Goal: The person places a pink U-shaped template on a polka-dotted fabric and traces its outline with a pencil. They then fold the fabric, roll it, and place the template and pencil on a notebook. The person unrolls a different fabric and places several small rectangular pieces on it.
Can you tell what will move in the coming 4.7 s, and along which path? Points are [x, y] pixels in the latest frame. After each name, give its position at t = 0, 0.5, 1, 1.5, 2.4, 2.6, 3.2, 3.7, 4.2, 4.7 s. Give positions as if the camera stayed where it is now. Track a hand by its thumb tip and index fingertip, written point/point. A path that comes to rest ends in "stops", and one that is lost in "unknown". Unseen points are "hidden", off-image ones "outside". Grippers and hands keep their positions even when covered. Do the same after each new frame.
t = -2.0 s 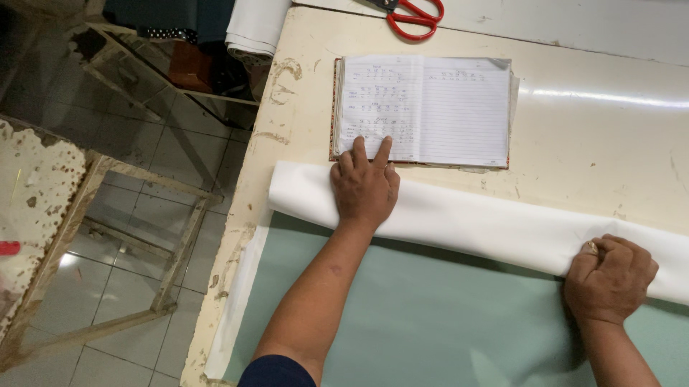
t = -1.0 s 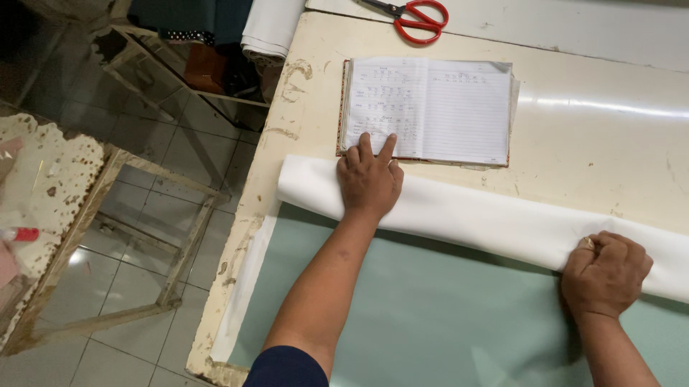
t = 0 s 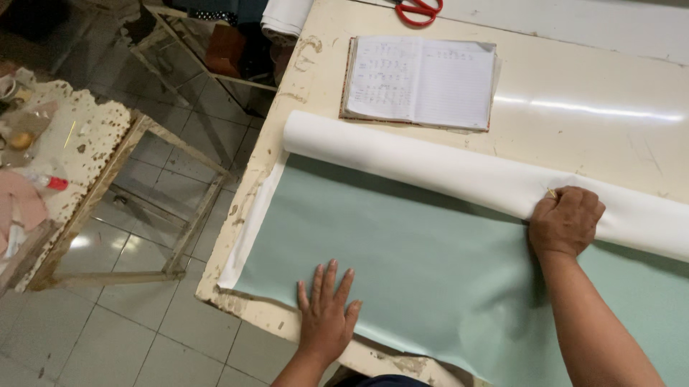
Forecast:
roll of green fabric with white backing: [452, 236] [460, 240] [397, 196] stops
bundle of long cardboard template strips: [26, 254] [26, 254] [26, 254] [26, 254] [26, 254] [26, 254] [42, 254] [32, 270] [41, 241] [353, 234]
left hand: [360, 302]/[353, 269] [356, 298]/[349, 266] [352, 288]/[345, 257] [349, 287]/[326, 257] [161, 267]/[153, 263] [55, 278]/[56, 293] [11, 268]/[50, 271] [5, 286]/[3, 289] [4, 256]/[12, 260] [281, 197]/[292, 185]
right hand: [549, 194]/[554, 195] [542, 263]/[542, 249] [552, 336]/[565, 315] [556, 334]/[570, 319] [427, 283]/[439, 259] [352, 266]/[354, 244] [272, 248]/[274, 240] [270, 244]/[274, 236] [246, 237]/[246, 228] [330, 216]/[340, 208]

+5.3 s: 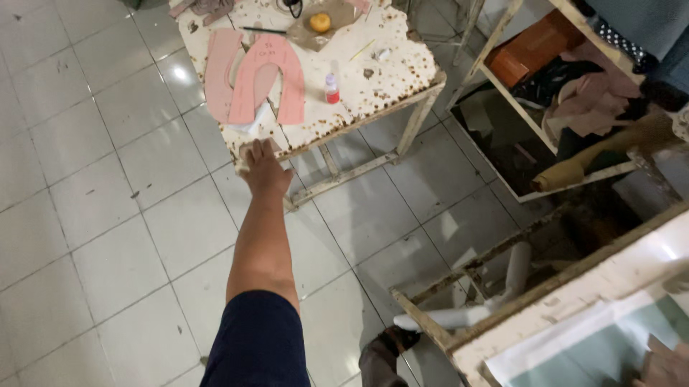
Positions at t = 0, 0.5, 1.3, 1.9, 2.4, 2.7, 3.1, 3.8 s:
roll of green fabric with white backing: [598, 349] [598, 349] [598, 349] [598, 349] [598, 349] [598, 349] [598, 349] outside
bundle of long cardboard template strips: [665, 363] [664, 363] outside outside outside outside outside outside
small cardboard template piece: [258, 148] [258, 144] [467, 273] outside outside outside outside outside
left hand: [297, 168]/[268, 134] [272, 159]/[268, 133] [442, 255]/[436, 228] outside/[624, 383] outside outside outside [667, 377]/outside
right hand: [612, 339]/[618, 334] [622, 347]/[628, 342] outside outside outside outside outside outside

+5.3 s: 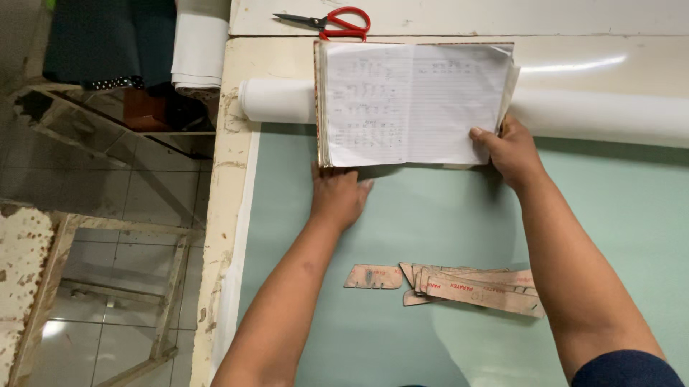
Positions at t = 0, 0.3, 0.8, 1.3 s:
open notebook: [412, 104] [403, 87] [393, 111] [393, 111]
left hand: [370, 182]/[357, 171] [365, 291]/[354, 263] [355, 355]/[338, 318] [353, 344]/[338, 308]
right hand: [472, 127]/[476, 117] [460, 105]/[476, 100] [481, 199]/[500, 187] [493, 315]/[523, 284]

